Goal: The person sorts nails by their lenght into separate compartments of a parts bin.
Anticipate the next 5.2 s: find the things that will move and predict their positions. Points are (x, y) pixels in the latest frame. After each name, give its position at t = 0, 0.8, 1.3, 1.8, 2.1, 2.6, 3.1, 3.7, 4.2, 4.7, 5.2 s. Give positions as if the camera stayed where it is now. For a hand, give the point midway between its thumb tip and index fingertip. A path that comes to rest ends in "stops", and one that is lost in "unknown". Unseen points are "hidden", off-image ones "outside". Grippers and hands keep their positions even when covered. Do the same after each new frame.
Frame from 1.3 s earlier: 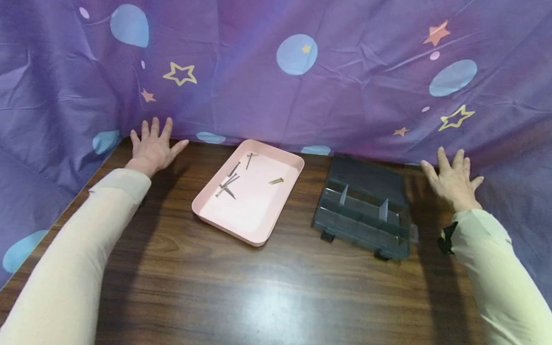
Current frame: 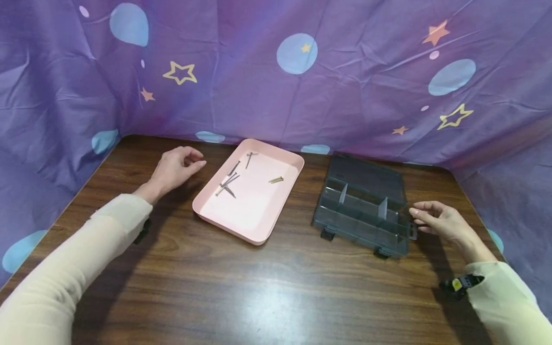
left hand: (212, 161) (235, 186) (236, 190) (236, 192) (236, 192) (235, 193) (235, 194) (235, 194) (236, 193) (236, 193) (237, 181)

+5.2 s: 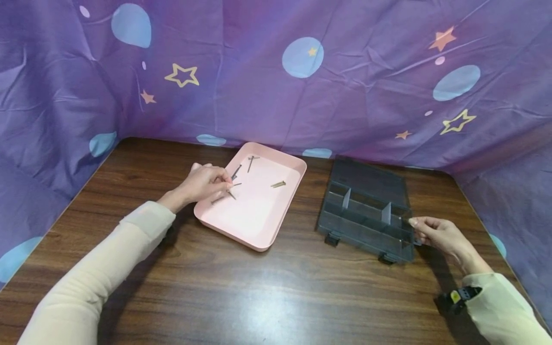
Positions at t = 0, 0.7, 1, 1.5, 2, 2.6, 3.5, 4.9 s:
long silver nail: (235, 186) (246, 168) (269, 168) (316, 186) (337, 200) (358, 220) (361, 234) (356, 230)
left hand: (240, 185) (252, 170) (274, 171) (318, 188) (339, 200) (361, 219) (364, 231) (315, 192)

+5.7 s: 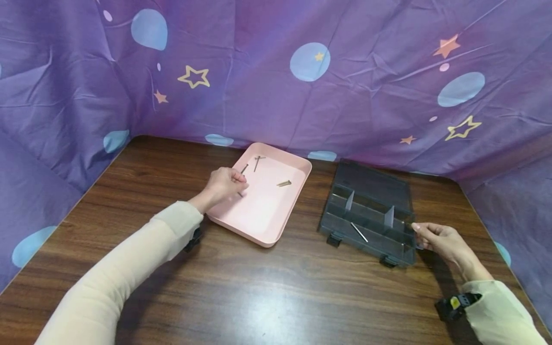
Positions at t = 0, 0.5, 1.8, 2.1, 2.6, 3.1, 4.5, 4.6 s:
long silver nail: (242, 189) (242, 189) (246, 192) (246, 191) (248, 186) (248, 182) (333, 195) (337, 198)
left hand: (255, 184) (252, 185) (249, 189) (250, 190) (252, 188) (255, 184) (339, 198) (343, 200)

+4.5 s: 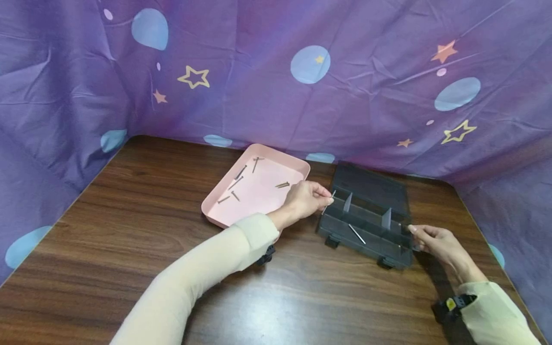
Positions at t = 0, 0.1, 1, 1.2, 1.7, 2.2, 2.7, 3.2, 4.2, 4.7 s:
long silver nail: (332, 196) (336, 199) (349, 219) (349, 221) (347, 225) (341, 222) stops
left hand: (338, 199) (342, 201) (357, 218) (357, 219) (356, 218) (333, 204) (279, 184) (251, 182) (249, 189) (249, 188)

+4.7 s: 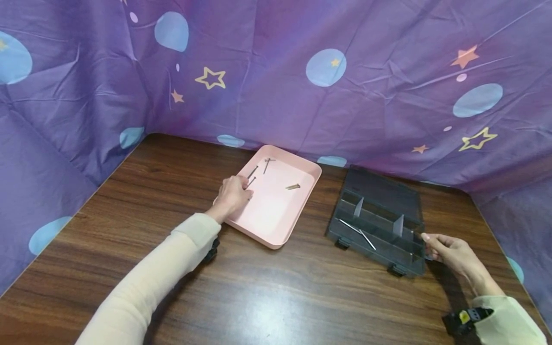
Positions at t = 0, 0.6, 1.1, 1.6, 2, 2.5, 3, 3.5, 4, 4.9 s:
long silver nail: (250, 182) (258, 190) (259, 195) (261, 195) (259, 194) (260, 193) (278, 187) (315, 195) (338, 205) (353, 227)
left hand: (259, 188) (260, 189) (259, 192) (262, 194) (263, 195) (263, 194) (279, 191) (315, 198) (339, 208) (356, 221)

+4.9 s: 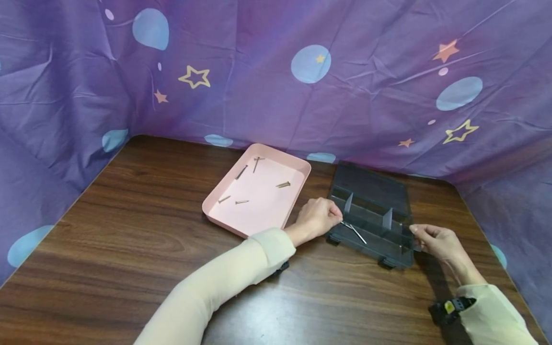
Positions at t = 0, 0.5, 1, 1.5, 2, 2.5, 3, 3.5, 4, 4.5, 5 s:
long silver nail: (241, 172) (241, 172) (241, 172) (241, 172) (241, 172) (241, 172) (241, 172) (245, 171) (248, 173) (256, 179) (259, 183)
left hand: (346, 217) (331, 204) (268, 177) (255, 177) (256, 182) stops

